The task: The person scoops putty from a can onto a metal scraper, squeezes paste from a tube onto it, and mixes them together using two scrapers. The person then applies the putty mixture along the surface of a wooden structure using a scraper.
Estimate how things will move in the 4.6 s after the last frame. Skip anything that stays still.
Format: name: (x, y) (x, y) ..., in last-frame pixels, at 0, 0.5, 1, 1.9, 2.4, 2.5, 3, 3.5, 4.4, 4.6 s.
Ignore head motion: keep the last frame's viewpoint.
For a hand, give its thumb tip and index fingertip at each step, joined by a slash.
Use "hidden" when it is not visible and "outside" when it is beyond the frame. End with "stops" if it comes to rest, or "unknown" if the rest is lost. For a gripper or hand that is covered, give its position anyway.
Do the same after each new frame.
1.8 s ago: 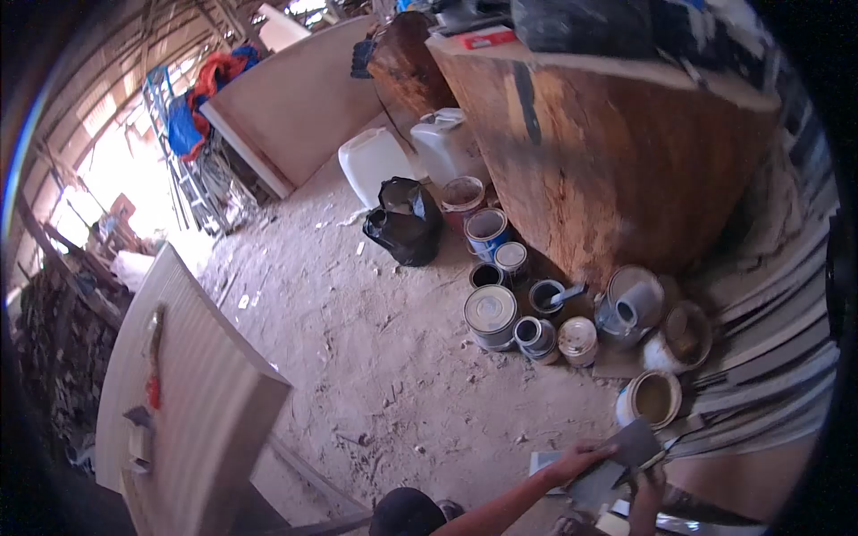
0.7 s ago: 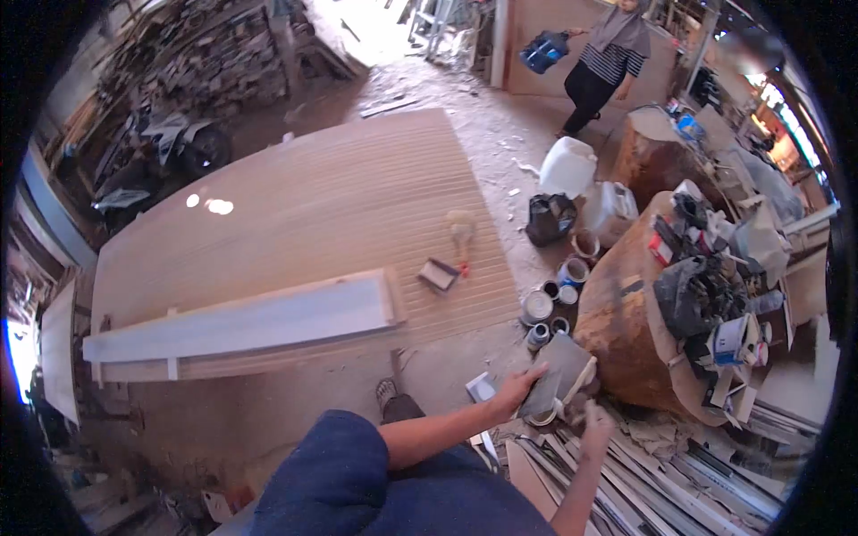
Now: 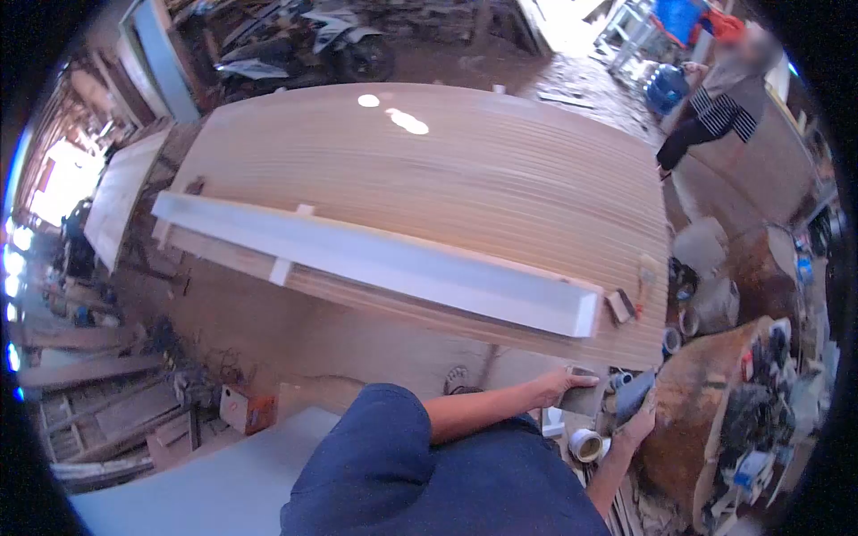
larger metal scraper with wooden grip: (634, 393) (629, 386) (683, 377) (735, 293) (698, 190) (700, 185) (711, 150) (744, 143) (771, 164) (784, 179)
smaller metal scraper: (581, 391) (583, 384) (653, 371) (736, 316) (725, 185) (725, 181) (731, 147) (761, 161) (782, 165) (785, 207)
left hand: (595, 377)/(597, 380) (582, 380)/(595, 373) (655, 363)/(658, 367) (727, 291)/(722, 290) (694, 180)/(691, 183) (692, 176)/(693, 179) (711, 152)/(710, 153) (741, 138)/(741, 141) (774, 161)/(773, 167) (786, 173)/(785, 181)
right hand: (648, 391)/(644, 389) (637, 380)/(629, 374) (693, 384)/(687, 380) (742, 307)/(739, 298) (732, 188)/(727, 184) (729, 181)/(724, 177) (733, 146)/(730, 144) (765, 162)/(761, 162) (786, 169)/(784, 171) (788, 207)/(785, 211)

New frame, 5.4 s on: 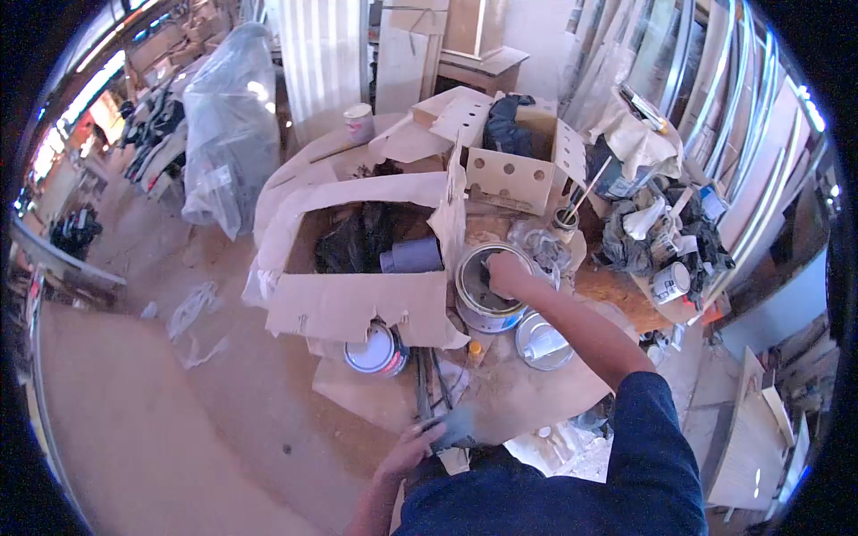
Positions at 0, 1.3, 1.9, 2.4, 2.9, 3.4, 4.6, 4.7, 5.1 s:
larger metal scraper with wooden grip: (449, 427) (478, 326) (603, 344) (660, 395) (650, 414) (642, 421) (466, 405) (460, 402) (468, 372)
smaller metal scraper: (485, 272) (532, 255) (639, 355) (664, 445) (645, 453) (668, 422) (490, 277) (490, 278) (498, 269)
left hand: (441, 424)/(448, 417) (482, 351)/(469, 323) (601, 331)/(612, 321) (663, 385)/(662, 375) (647, 411)/(648, 398) (645, 422)/(648, 411) (456, 400)/(466, 395) (451, 395)/(461, 388) (453, 361)/(463, 355)
right hand: (496, 278)/(494, 273) (548, 262)/(540, 243) (627, 395)/(642, 364) (652, 463)/(667, 445) (648, 461)/(645, 451) (676, 436)/(678, 426) (498, 279)/(499, 276) (498, 278)/(499, 275) (514, 262)/(508, 250)

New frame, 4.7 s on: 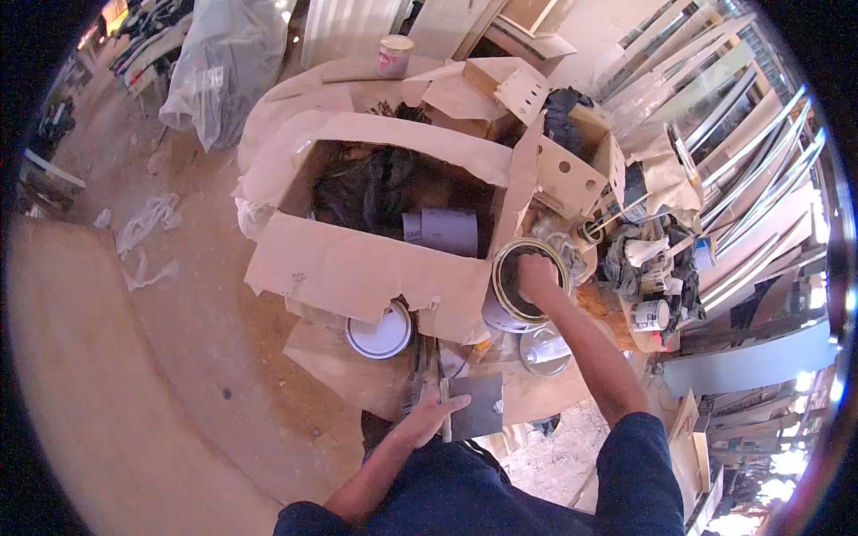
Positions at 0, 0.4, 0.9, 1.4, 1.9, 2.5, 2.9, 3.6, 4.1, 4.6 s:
larger metal scraper with wooden grip: (475, 407) (493, 379) (559, 326) (575, 330) (588, 366) (526, 346) (487, 399) (496, 412) (549, 394) (570, 402)
smaller metal scraper: (515, 273) (545, 276) (607, 324) (637, 349) (618, 345) (560, 345) (605, 332) (529, 367) (580, 351) (600, 361)
white paste tube: (547, 351) (547, 351) (547, 351) (547, 351) hidden hidden hidden (564, 345) (598, 411) (603, 422)
left hand: (469, 400)/(474, 390) (483, 366)/(488, 358) (557, 309)/(562, 303) (565, 324)/(567, 301) (597, 372)/(594, 353) (514, 332)/(515, 316) (479, 385)/(476, 369) (494, 399)/(490, 387) (548, 381)/(543, 371) (576, 387)/(570, 380)
right hand: (524, 276)/(524, 273) (565, 275)/(560, 259) (612, 354)/(615, 340) (635, 351)/(644, 334) (621, 364)/(625, 342) (572, 367)/(572, 351) (610, 349)/(609, 344) (543, 362)/(537, 342) (596, 416)/(588, 400) (608, 435)/(608, 422)

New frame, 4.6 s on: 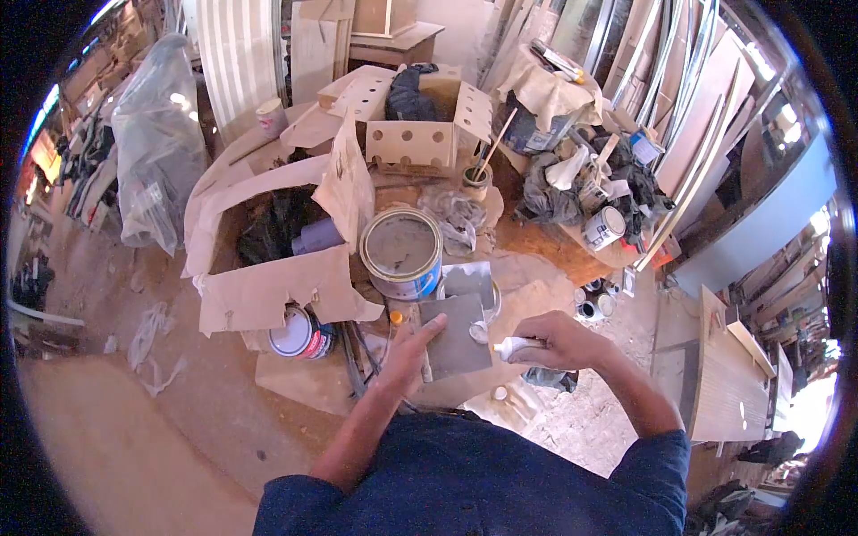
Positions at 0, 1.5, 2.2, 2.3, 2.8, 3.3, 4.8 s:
larger metal scraper with wooden grip: (454, 336) (446, 349) (414, 343) (424, 350) (412, 348) (404, 342) (449, 263)
smaller metal scraper: (469, 284) (469, 300) (416, 288) (423, 284) (393, 244) (389, 249) (493, 284)
white paste tube: (519, 348) (507, 358) (482, 294) stops
left hand: (443, 318)/(451, 316) (436, 329)/(448, 329) (390, 328)/(398, 319) (401, 336)/(401, 323) (393, 333)/(407, 334) (385, 329)/(397, 327) (438, 274)/(439, 262)
right hand: (518, 359)/(518, 346) (506, 366)/(510, 357) (452, 304)/(441, 299) (451, 294)/(447, 295) (399, 245)/(397, 241) (402, 247)/(400, 245) (512, 287)/(505, 280)

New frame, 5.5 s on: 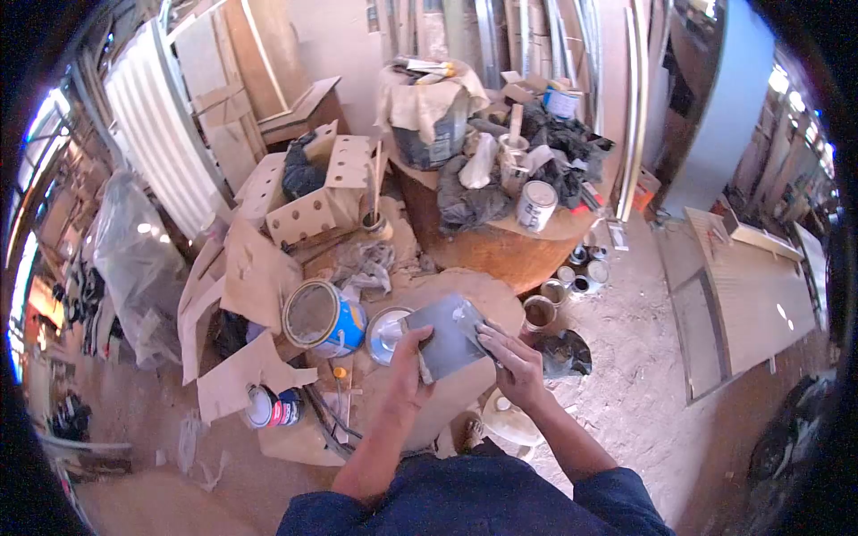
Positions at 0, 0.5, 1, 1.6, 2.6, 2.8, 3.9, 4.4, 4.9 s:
larger metal scraper with wooden grip: (445, 336) (545, 359) (661, 442) (731, 477) (751, 323) (753, 304) (733, 192) (688, 147) (684, 135)
smaller metal scraper: (485, 339) (559, 371) (677, 448) (732, 494) (762, 351) (755, 321) (743, 190) (699, 141) (692, 129)
left hand: (426, 329)/(437, 324) (536, 368)/(545, 359) (659, 447)/(666, 435) (730, 481)/(734, 473) (747, 325)/(745, 324) (752, 308)/(750, 310) (733, 189)/(730, 189) (689, 145)/(687, 147) (684, 132)/(683, 137)
right hand: (499, 355)/(484, 336) (557, 409)/(557, 382) (660, 474)/(678, 454) (728, 504)/(740, 489) (767, 360)/(767, 352) (758, 326)/(756, 320) (744, 205)/(744, 193) (705, 152)/(702, 143) (695, 138)/(693, 129)

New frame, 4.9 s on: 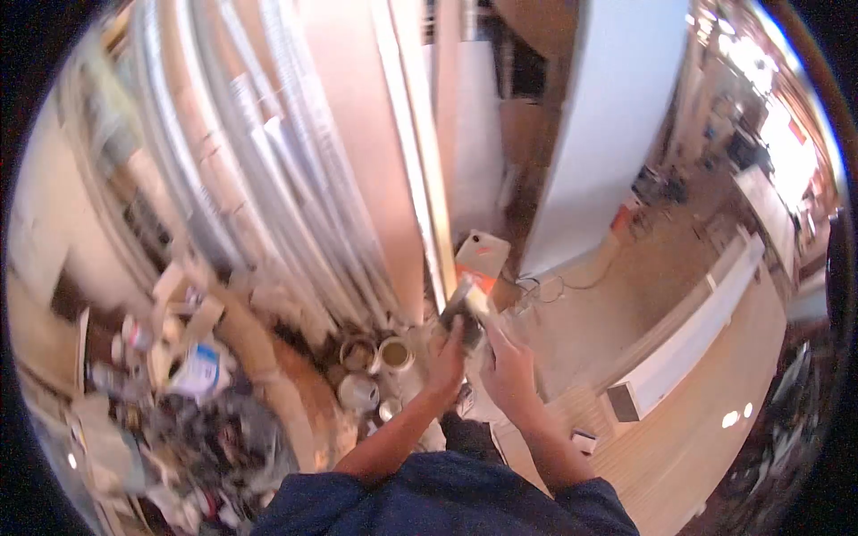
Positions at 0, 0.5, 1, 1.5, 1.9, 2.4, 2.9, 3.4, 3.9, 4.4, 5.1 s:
larger metal scraper with wooden grip: (465, 312) (563, 273) (602, 208) (618, 216) (625, 211) (699, 221) (725, 246) (737, 224) (737, 240) (744, 251) (757, 268)
smaller metal scraper: (481, 307) (608, 279) (601, 283) (633, 243) (645, 212) (728, 232) (739, 245) (741, 228) (741, 227) (749, 262) (754, 288)
left hand: (457, 317)/(466, 311) (556, 254)/(563, 257) (596, 190)/(605, 200) (614, 208)/(613, 221) (631, 193)/(632, 207) (696, 213)/(697, 219) (726, 245)/(726, 254) (737, 221)/(740, 229) (737, 234)/(738, 244) (748, 243)/(746, 255) (755, 260)/(759, 271)
right hand: (491, 341)/(486, 308) (614, 322)/(614, 289) (615, 309)/(623, 294) (627, 248)/(637, 247) (641, 237)/(649, 214) (719, 247)/(731, 232) (729, 255)/(742, 243) (735, 233)/(744, 230) (744, 232)/(748, 229) (747, 264)/(751, 260) (752, 286)/(754, 293)

